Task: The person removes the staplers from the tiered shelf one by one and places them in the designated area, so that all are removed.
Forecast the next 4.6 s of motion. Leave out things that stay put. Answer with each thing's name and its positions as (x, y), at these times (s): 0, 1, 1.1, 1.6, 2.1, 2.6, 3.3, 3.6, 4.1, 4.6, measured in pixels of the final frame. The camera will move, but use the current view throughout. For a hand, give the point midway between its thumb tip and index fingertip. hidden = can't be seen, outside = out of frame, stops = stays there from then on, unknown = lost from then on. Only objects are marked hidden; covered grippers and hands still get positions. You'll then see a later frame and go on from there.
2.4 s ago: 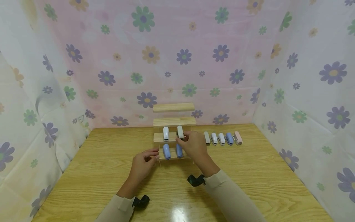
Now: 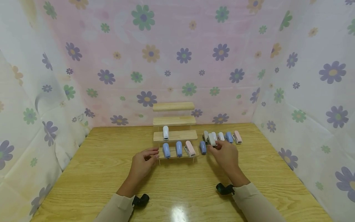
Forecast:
right hand: (215, 145) (215, 151) (215, 151) (215, 153) (215, 150) (213, 145) (208, 137) (207, 134) (202, 131) (192, 130)

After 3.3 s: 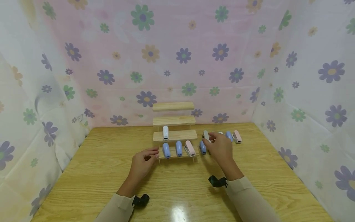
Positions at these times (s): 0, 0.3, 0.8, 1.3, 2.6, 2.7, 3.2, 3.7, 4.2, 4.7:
white mini stapler: (165, 132) (165, 132) (165, 132) (165, 132) (165, 132) (165, 132) (165, 131) (165, 131) (170, 131) (179, 129)
right hand: (208, 137) (207, 133) (202, 131) (192, 130) (168, 133) (167, 133) (166, 136) (169, 135) (174, 133) (183, 132)

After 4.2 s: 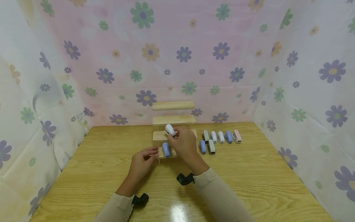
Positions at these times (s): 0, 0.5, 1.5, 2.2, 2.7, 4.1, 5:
white mini stapler: (170, 130) (179, 129) (200, 130) (217, 132) (222, 136) (220, 145) (219, 145)
right hand: (174, 133) (183, 132) (205, 133) (222, 134) (227, 139) (225, 147) (223, 152)

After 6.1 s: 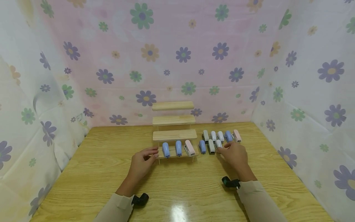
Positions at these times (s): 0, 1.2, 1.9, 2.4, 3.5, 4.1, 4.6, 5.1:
pink mini stapler: (190, 147) (190, 147) (190, 147) (190, 147) (190, 147) (192, 145) (200, 143) (209, 141)
right hand: (225, 148) (214, 139) (204, 143) (197, 145) (194, 152) (196, 150) (204, 149) (214, 146)

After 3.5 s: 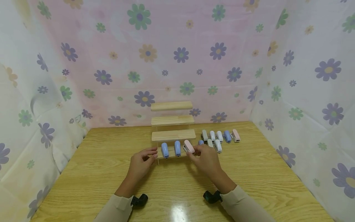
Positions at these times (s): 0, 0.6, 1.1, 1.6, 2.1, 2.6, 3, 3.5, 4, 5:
pink mini stapler: (189, 147) (191, 145) (199, 143) (208, 141) (216, 138) (223, 137) (227, 137) (228, 141) (228, 143) (228, 144)
right hand: (193, 152) (195, 150) (203, 149) (212, 146) (220, 143) (227, 142) (230, 143) (232, 145) (232, 147) (232, 149)

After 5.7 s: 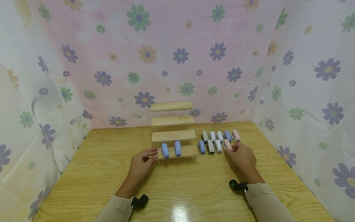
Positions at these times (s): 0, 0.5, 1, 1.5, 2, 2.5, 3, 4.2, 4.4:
right hand: (231, 150) (233, 145) (234, 142) (232, 138) (224, 135) (216, 135) (208, 137) (188, 142) (186, 144)

